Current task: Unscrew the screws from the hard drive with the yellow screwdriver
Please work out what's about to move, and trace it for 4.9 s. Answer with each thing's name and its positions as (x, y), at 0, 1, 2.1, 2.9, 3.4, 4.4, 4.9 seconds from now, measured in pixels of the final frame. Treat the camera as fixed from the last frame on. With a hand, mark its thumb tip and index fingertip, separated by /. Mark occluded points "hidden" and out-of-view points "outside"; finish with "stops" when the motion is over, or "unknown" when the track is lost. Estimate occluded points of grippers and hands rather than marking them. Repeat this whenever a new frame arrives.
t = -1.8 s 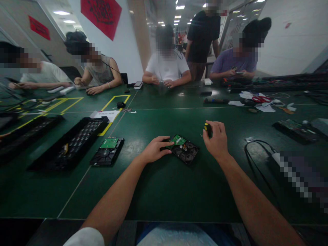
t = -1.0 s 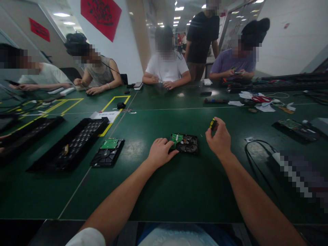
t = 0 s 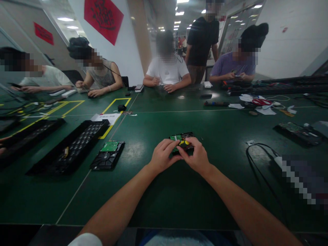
yellow and black screwdriver: (184, 143) (168, 130) (162, 128) (156, 135) (165, 117) (167, 124) (167, 125)
left hand: (182, 157)/(180, 142) (167, 134)/(168, 140) (162, 134)/(164, 133) (161, 133)/(150, 125) (172, 122)/(168, 109) (171, 128)/(173, 118) (172, 128)/(174, 118)
right hand: (179, 148)/(183, 139) (186, 150)/(191, 133) (185, 140)/(189, 132) (182, 138)/(189, 130) (182, 144)/(186, 132) (183, 148)/(180, 139) (183, 148)/(180, 139)

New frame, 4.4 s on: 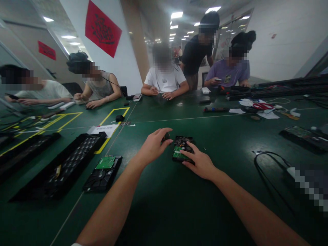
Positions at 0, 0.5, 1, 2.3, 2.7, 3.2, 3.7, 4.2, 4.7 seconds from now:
yellow and black screwdriver: (166, 137) (167, 137) (166, 138) (170, 138) (172, 137) (170, 137) (171, 138) (171, 137) (173, 136)

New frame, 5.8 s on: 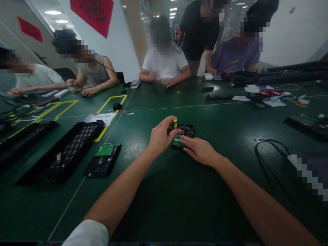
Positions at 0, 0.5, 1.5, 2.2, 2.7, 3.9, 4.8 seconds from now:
yellow and black screwdriver: (174, 125) (172, 125) (173, 125) (168, 129) (170, 125) (170, 127) (171, 128)
left hand: (178, 130)/(175, 119) (176, 129)/(175, 117) (177, 129)/(179, 120) (171, 119)/(172, 122) (168, 117)/(174, 120) (168, 118)/(173, 121) (170, 120)/(172, 122)

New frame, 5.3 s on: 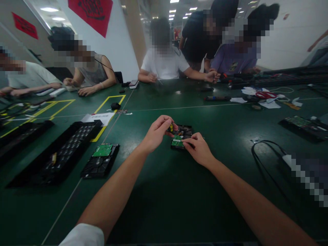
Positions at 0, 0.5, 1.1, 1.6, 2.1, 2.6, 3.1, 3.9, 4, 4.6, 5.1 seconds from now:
right hand: (185, 143)/(183, 141) (186, 140)/(191, 131) (186, 140)/(190, 131) (188, 140)/(190, 131) (190, 139)/(190, 131) (189, 139)/(190, 131) (188, 139)/(190, 132) (188, 139)/(190, 131) (188, 139)/(190, 131) (189, 139)/(190, 132) (256, 138)/(272, 124)

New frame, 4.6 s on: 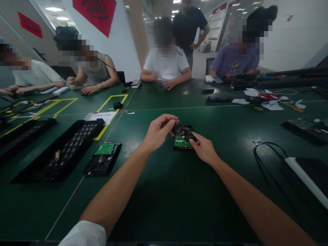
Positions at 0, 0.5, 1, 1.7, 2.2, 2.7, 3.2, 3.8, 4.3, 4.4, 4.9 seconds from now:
right hand: (191, 139)/(192, 132) (258, 139)/(275, 126) (252, 142)/(261, 132) (196, 137)/(199, 129) (209, 137)/(203, 130) (194, 139)/(193, 135) (192, 141)/(193, 138) (191, 141)/(192, 143) stops

